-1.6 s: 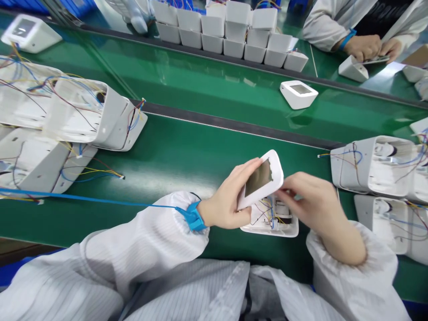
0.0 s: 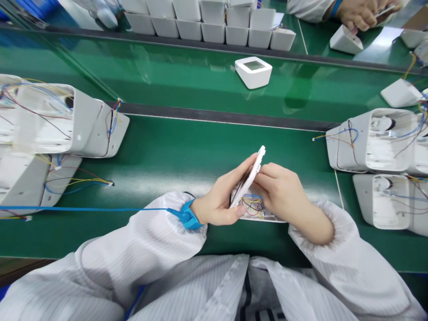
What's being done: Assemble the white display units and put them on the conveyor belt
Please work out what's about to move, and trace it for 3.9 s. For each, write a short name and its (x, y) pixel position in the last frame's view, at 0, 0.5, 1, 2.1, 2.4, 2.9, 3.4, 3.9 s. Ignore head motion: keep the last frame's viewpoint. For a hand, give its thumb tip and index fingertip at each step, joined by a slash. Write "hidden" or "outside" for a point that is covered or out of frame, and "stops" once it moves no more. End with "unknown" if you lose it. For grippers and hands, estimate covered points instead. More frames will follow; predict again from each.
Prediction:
white display panel with screen: (248, 177) (248, 178) (244, 174) (258, 188) (266, 198) (264, 198) (257, 184) (256, 191)
white base housing with wires: (259, 205) (259, 205) (259, 205) (271, 212) (268, 204) (267, 204) (260, 190) (256, 172)
left hand: (249, 214)/(258, 158) (251, 216)/(259, 157) (248, 215)/(258, 164) (258, 220)/(265, 167) (256, 218)/(276, 182) (259, 230)/(272, 176) (259, 206)/(260, 163) (250, 181)/(255, 171)
right hand: (253, 180)/(250, 184) (252, 179)/(251, 182) (257, 201)/(254, 188) (260, 186)/(259, 190) (270, 185)/(259, 185) (254, 168)/(250, 162) (261, 162)/(263, 147) (264, 166)/(261, 153)

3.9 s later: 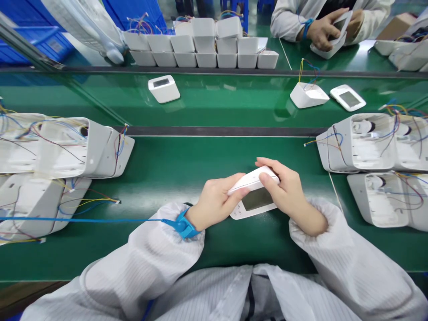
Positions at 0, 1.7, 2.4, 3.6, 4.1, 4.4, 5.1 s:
white display panel with screen: (255, 198) (247, 176) (242, 187) (142, 80) stops
white base housing with wires: (253, 180) (246, 162) (240, 176) (149, 93) stops
white base housing with wires: (309, 95) (309, 95) (309, 95) (232, 92) (248, 181) (256, 185) (249, 188)
white display panel with screen: (348, 97) (348, 97) (348, 97) (348, 97) (348, 97) (252, 93) (243, 107)
left hand: (247, 189)/(252, 179) (239, 181)/(221, 147) (250, 190)/(236, 163) (242, 184)/(247, 179) (239, 174)/(245, 166) (248, 187)/(254, 180) (239, 173)/(240, 157)
right hand: (259, 174)/(256, 162) (255, 183)/(256, 164) (251, 187)/(247, 170) (226, 105)/(230, 97) (275, 157)/(278, 167) (255, 123)/(254, 117) (267, 113)/(271, 112)

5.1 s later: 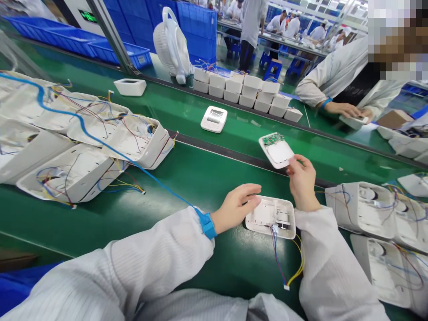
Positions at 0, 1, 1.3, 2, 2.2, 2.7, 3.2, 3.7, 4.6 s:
white display panel with screen: (277, 150) (259, 189) (263, 189) (269, 197) (270, 199) (271, 199) (273, 201) (273, 199) (270, 196)
left hand: (260, 200)/(263, 187) (254, 193)/(269, 190) (262, 205)/(270, 191) (267, 216)/(275, 195) (268, 222)/(275, 200) (268, 219)/(270, 210) (266, 222)/(277, 209) (263, 209)/(266, 212) (271, 222)/(264, 192)
right hand: (290, 158)/(293, 157) (284, 219)/(282, 220) (278, 201)/(275, 197) (276, 203)/(276, 208) (272, 207)/(272, 213) (272, 203)/(277, 196) (272, 206)/(276, 188) (274, 201)/(283, 185) (261, 212)/(255, 212)

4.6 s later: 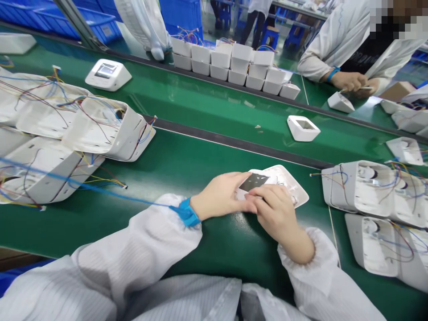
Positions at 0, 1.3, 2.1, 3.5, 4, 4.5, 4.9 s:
white base housing with wires: (284, 185) (284, 185) (284, 185) (284, 185) (284, 185) (270, 219) (269, 218)
white display panel with screen: (254, 185) (245, 183) (249, 181) (250, 182) (258, 191) (259, 195) (263, 211)
left hand: (261, 210)/(256, 178) (243, 216)/(257, 177) (244, 208)/(259, 182) (249, 207)/(259, 179) (259, 221)/(263, 174) (254, 221)/(270, 180) (250, 227)/(277, 201)
right hand: (252, 200)/(246, 200) (254, 192)/(256, 197) (255, 193)/(252, 197) (263, 209)/(256, 207) (261, 196)/(256, 197) (264, 197)/(260, 201) (265, 199)/(264, 202)

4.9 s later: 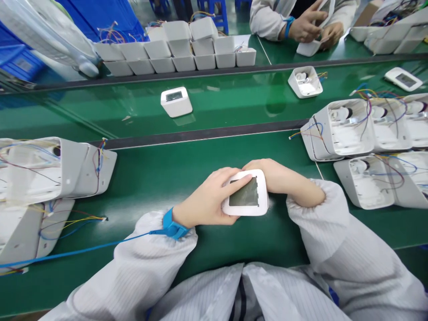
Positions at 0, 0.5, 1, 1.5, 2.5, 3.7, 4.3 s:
white base housing with wires: (247, 198) (250, 199) (236, 187) (224, 173) (219, 172) (180, 167) (187, 157)
white display panel with screen: (245, 193) (249, 193) (232, 182) (222, 189) (211, 183) (168, 180) (113, 162)
left hand: (238, 212)/(254, 177) (250, 226)/(252, 173) (244, 201)/(237, 164) (230, 188)/(229, 168) (218, 170)/(223, 162) (226, 172)/(209, 153) (219, 165)/(211, 146)
right hand: (246, 179)/(246, 183) (235, 165)/(232, 163) (240, 158)/(238, 155) (243, 174)/(236, 153) (235, 164)/(236, 152) (231, 170)/(229, 158) (253, 133)/(252, 141)

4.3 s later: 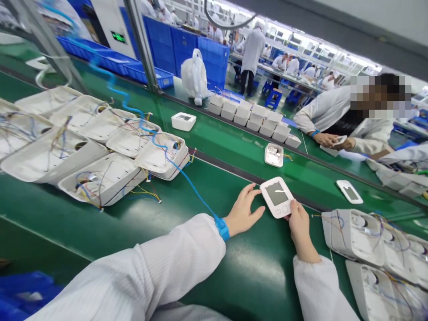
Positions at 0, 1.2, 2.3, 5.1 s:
white base housing with wires: (278, 202) (208, 128) stops
white display panel with screen: (277, 196) (201, 124) stops
white base housing with wires: (274, 154) (261, 159) (253, 211) (259, 222)
left hand: (263, 209)/(263, 192) (247, 188)/(250, 182) (255, 206)/(255, 198) (264, 205)/(266, 204)
right hand: (292, 199)/(284, 202) (257, 167)/(256, 170) (284, 219)/(280, 216) unknown

